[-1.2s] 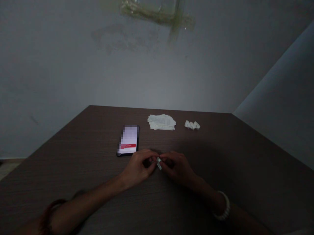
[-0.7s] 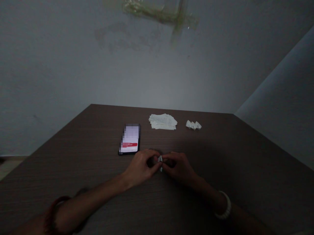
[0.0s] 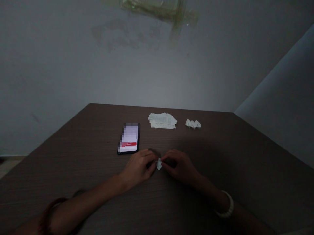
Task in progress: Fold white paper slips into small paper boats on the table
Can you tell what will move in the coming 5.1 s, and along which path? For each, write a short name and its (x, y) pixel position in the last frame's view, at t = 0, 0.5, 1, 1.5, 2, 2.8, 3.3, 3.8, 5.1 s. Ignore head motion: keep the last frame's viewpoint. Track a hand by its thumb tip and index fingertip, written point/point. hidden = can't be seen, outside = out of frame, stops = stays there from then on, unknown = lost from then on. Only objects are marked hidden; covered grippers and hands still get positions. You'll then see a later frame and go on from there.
left hand: (155, 162)/(159, 164) (155, 162)/(155, 163) (155, 160)/(156, 162) (157, 162)/(161, 161) (155, 164)/(160, 166) (157, 165)/(160, 164) (158, 164)/(159, 164) (158, 163)/(158, 164) (155, 169)/(154, 172)

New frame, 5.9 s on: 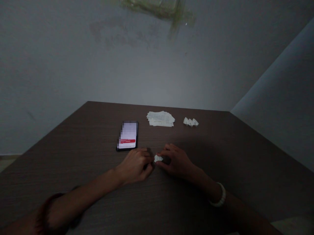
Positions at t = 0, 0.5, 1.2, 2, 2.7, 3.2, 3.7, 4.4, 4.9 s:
left hand: (151, 165)/(152, 168) (151, 165)/(153, 167) (154, 162)/(152, 164) (153, 160)/(152, 164) (154, 159)/(153, 161) (154, 159)/(154, 158) (154, 158)/(155, 157) (150, 160)/(155, 156) (154, 159)/(158, 157)
right hand: (157, 164)/(158, 157) (159, 163)/(157, 156) (160, 164)/(159, 156) (159, 159)/(159, 161) (163, 158)/(160, 162) (164, 158)/(162, 157) (164, 157)/(161, 154) (164, 157)/(160, 154) (161, 156)/(161, 157)

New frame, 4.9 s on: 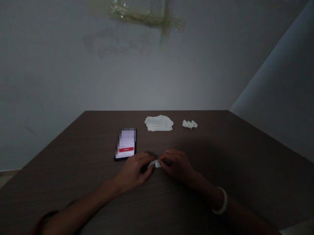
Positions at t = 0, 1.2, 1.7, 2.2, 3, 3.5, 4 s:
left hand: (153, 166)/(158, 164) (153, 167)/(154, 167) (153, 167)/(154, 172) (152, 167)/(154, 172) (154, 162)/(156, 167) stops

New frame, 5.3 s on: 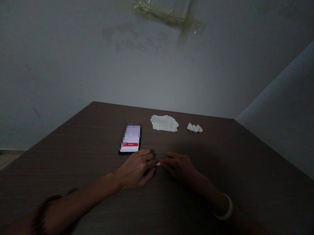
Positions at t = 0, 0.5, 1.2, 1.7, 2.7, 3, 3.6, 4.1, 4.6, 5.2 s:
left hand: (155, 169)/(157, 167) (155, 170)/(154, 172) (154, 173)/(159, 173) (154, 172)/(158, 173) (155, 170)/(156, 172) (155, 170)/(158, 170) (154, 171)/(157, 172) (156, 166)/(159, 166) (154, 160)/(154, 161) (154, 160)/(155, 161)
right hand: (163, 165)/(161, 164) (164, 164)/(164, 162) (168, 161)/(166, 161) (168, 161)/(167, 160) (172, 161)/(178, 166) (171, 163)/(167, 163) (172, 163)/(172, 164) (169, 165)/(170, 163) (166, 164)/(169, 166) (167, 158)/(169, 163)

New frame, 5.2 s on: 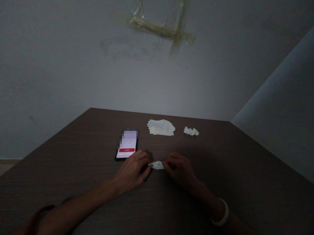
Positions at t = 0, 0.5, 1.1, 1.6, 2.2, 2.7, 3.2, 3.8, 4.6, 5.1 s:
left hand: (151, 166)/(152, 166) (148, 162)/(147, 166) (149, 162)/(149, 164) (148, 161)/(148, 161) (149, 164)/(152, 162) (149, 163)/(154, 159) (149, 162)/(154, 159) (148, 163)/(153, 159) (150, 168)/(157, 162) (149, 165)/(150, 163)
right hand: (164, 163)/(166, 168) (163, 164)/(163, 167) (166, 164)/(163, 162) (166, 165)/(163, 162) (165, 164)/(163, 162) (165, 164)/(163, 162) (165, 165)/(162, 161) (164, 165)/(162, 162) (166, 163)/(161, 162) (163, 163)/(165, 166)

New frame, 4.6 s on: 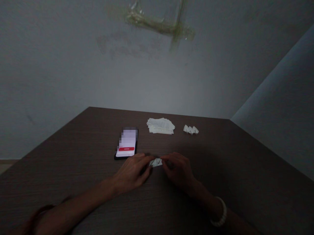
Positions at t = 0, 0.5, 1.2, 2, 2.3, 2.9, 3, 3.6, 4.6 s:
left hand: (150, 167)/(156, 161) (148, 164)/(150, 162) (148, 163)/(144, 169) (151, 165)/(150, 167) (153, 160)/(154, 165) (154, 164)/(155, 171) (154, 164)/(153, 171) (152, 165)/(148, 173) (153, 161)/(149, 167)
right hand: (165, 161)/(161, 160) (163, 161)/(165, 164) (161, 163)/(163, 167) (160, 165)/(162, 169) (159, 163)/(160, 164) (160, 164)/(158, 163) (161, 163)/(159, 164) (160, 164)/(162, 167) (161, 165)/(162, 170)

